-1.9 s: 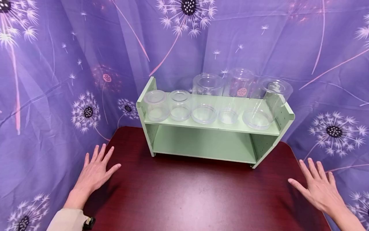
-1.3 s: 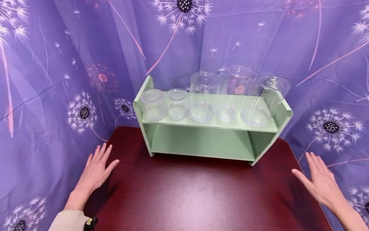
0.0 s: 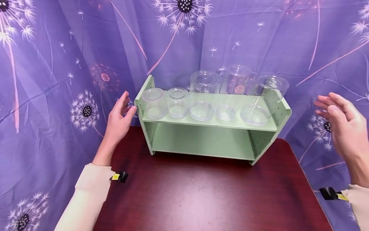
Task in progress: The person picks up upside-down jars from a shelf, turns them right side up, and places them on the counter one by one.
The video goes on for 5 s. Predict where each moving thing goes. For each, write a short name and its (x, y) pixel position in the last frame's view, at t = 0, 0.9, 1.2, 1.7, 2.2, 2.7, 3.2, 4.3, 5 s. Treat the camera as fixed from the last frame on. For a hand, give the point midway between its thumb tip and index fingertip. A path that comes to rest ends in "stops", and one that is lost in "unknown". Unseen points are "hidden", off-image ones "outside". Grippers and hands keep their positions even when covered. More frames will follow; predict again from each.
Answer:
tall clear plastic jar: (264, 100) (264, 100) (264, 100) (264, 100) (264, 100) (264, 100) (263, 100) (278, 95) (298, 105)
left hand: (133, 99) (144, 96) stops
right hand: (330, 101) (314, 84) (310, 82) (296, 80) (285, 81) (278, 84) (277, 84) (298, 80) (322, 90)

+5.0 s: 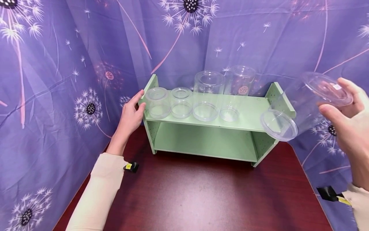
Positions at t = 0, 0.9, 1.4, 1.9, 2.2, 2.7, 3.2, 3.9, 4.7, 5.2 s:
tall clear plastic jar: (304, 107) (297, 140) (279, 156) (263, 164) (257, 167) (248, 169) (244, 169) (238, 171) (227, 175) (222, 175)
left hand: (146, 96) (146, 96) (146, 96) (146, 96) (146, 95) (140, 99) (140, 124) (176, 155) (197, 176) (202, 180)
right hand: (329, 92) (323, 129) (304, 145) (285, 155) (278, 159) (267, 161) (263, 161) (256, 163) (247, 167) (245, 167)

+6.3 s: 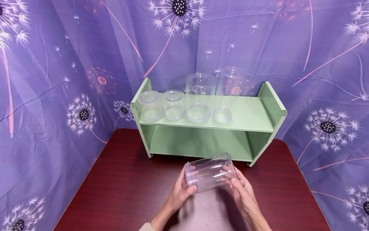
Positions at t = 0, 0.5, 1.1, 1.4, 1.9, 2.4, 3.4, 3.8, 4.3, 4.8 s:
tall clear plastic jar: (210, 173) (199, 173) (179, 173) (168, 170) (158, 169) (153, 170) (144, 171) (144, 173) (147, 174) (147, 175)
left hand: (194, 174) (182, 169) (166, 166) (157, 163) (149, 161) (146, 161) (143, 160) (143, 163) (146, 166) (148, 167)
right hand: (232, 172) (250, 162) (288, 140) (298, 126) (290, 109) (283, 108) stops

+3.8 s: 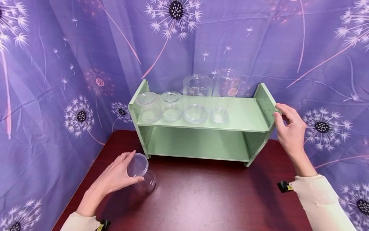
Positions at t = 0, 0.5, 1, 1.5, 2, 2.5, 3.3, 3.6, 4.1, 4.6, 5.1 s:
left hand: (141, 164) (144, 166) (146, 168) (145, 164) (137, 141) (132, 112) (148, 95) (149, 96) (151, 98) (151, 99) (148, 98)

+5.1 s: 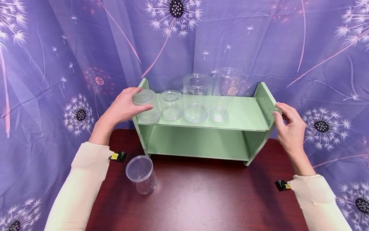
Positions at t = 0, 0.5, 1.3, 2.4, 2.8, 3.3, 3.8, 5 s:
short frosted plastic jar: (147, 107) (142, 108) (152, 133) (176, 156) (185, 164) (194, 171) (200, 176) (205, 179)
left hand: (148, 96) (144, 100) (154, 125) (171, 148) (180, 157) (187, 164) (191, 168) (197, 174)
right hand: (278, 108) (279, 108) (279, 108) (284, 125) (256, 150) (230, 168) (215, 178) (214, 179)

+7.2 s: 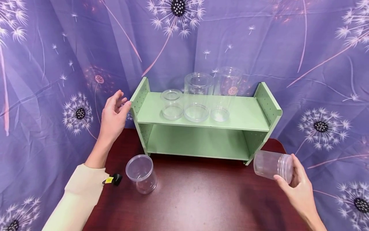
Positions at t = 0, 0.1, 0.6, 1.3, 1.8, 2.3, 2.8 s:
short frosted plastic jar: (273, 166) (276, 167) (283, 170) (275, 175) (266, 179) (260, 181) (257, 183)
left hand: (127, 96) (129, 96) (134, 98) stops
right hand: (285, 166) (288, 167) (295, 169) (284, 172) (273, 176) (266, 178) (261, 179)

